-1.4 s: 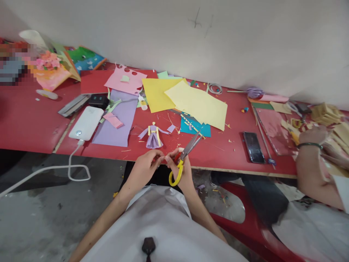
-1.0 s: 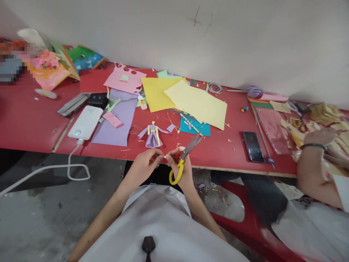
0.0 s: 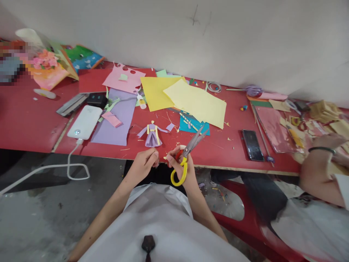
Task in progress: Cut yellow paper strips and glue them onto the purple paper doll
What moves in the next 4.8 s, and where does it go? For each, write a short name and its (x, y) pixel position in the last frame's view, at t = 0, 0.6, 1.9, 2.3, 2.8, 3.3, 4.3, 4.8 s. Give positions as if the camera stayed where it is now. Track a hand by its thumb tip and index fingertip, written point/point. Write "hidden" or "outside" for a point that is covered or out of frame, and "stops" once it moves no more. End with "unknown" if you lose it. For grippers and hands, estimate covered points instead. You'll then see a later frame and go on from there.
yellow-handled scissors: (184, 156) (184, 156) (175, 180) stops
small pale yellow paper piece: (165, 157) (164, 158) (159, 146) (160, 145) (161, 146) (162, 146) (160, 144) (162, 146)
left hand: (157, 153)/(155, 164) (163, 156)/(162, 162) (158, 145)/(155, 150) (159, 145)/(156, 149) (159, 146)/(155, 151) (160, 145)/(156, 150) (159, 144)/(155, 149) (161, 145)/(157, 151)
right hand: (167, 156)/(175, 153) (166, 157)/(174, 153) (165, 179)/(169, 184) stops

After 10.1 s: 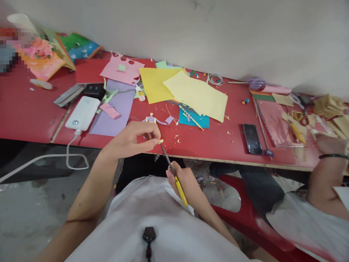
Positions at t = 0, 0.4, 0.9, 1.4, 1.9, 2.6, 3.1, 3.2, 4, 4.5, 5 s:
small pale yellow paper piece: (161, 141) (160, 141) (161, 140) (163, 141) (163, 140) (164, 140) (164, 140) (164, 139) (165, 138) stops

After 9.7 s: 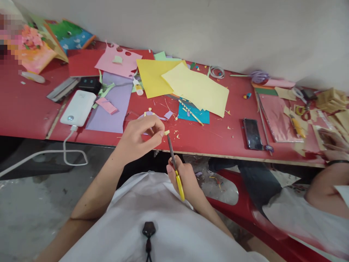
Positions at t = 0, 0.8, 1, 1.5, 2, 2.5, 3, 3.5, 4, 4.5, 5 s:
yellow-handled scissors: (175, 167) (175, 167) (175, 167) (175, 168) (175, 168) (175, 167) (175, 168) (175, 168) (175, 167) (175, 167) (180, 153)
small pale yellow paper piece: (167, 132) (166, 134) (166, 134) (165, 134) (165, 134) (165, 134) (165, 135) (166, 135) (166, 135) (167, 135) (158, 125)
left hand: (162, 132)/(161, 138) (161, 133)/(159, 139) (160, 133)/(158, 140) (160, 132)/(158, 138) (158, 133)/(157, 140) (159, 134)/(158, 140) (159, 133)/(158, 140) (159, 133)/(158, 140) (160, 134)/(159, 140) (160, 134)/(159, 140) (156, 124)/(153, 128)
right hand: (167, 165)/(168, 167) (169, 164)/(167, 167) (169, 164)/(167, 168) (166, 169)/(168, 170) (167, 166)/(168, 169) (168, 165)/(168, 168) (168, 165)/(168, 168) (168, 165)/(168, 169) (169, 165)/(167, 169) (169, 164)/(168, 168) (176, 155)/(179, 153)

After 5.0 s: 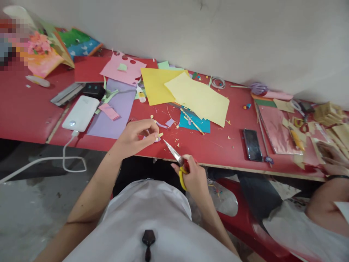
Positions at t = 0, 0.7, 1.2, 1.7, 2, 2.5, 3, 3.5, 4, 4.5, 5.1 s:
yellow-handled scissors: (181, 162) (183, 132) (191, 136) stops
small pale yellow paper piece: (160, 135) (154, 114) (155, 112) (152, 115) (152, 116) (152, 117) (152, 117) (152, 118) (152, 119) stops
left hand: (158, 134)/(155, 138) (154, 112)/(151, 117) (154, 112)/(153, 115) (152, 111)/(151, 115) (151, 112)/(151, 116) (151, 112)/(152, 117) (150, 115)/(151, 118) (150, 116)/(150, 119) (150, 116)/(150, 120) stops
right hand: (176, 164)/(180, 162) (183, 125)/(181, 123) (157, 112)/(155, 114) (155, 113)/(154, 115) (155, 115)/(155, 116) (155, 116)/(154, 117) (156, 117)/(155, 119) (155, 117)/(154, 119) (156, 117)/(154, 120) (155, 119)/(155, 123) (153, 120)/(155, 123)

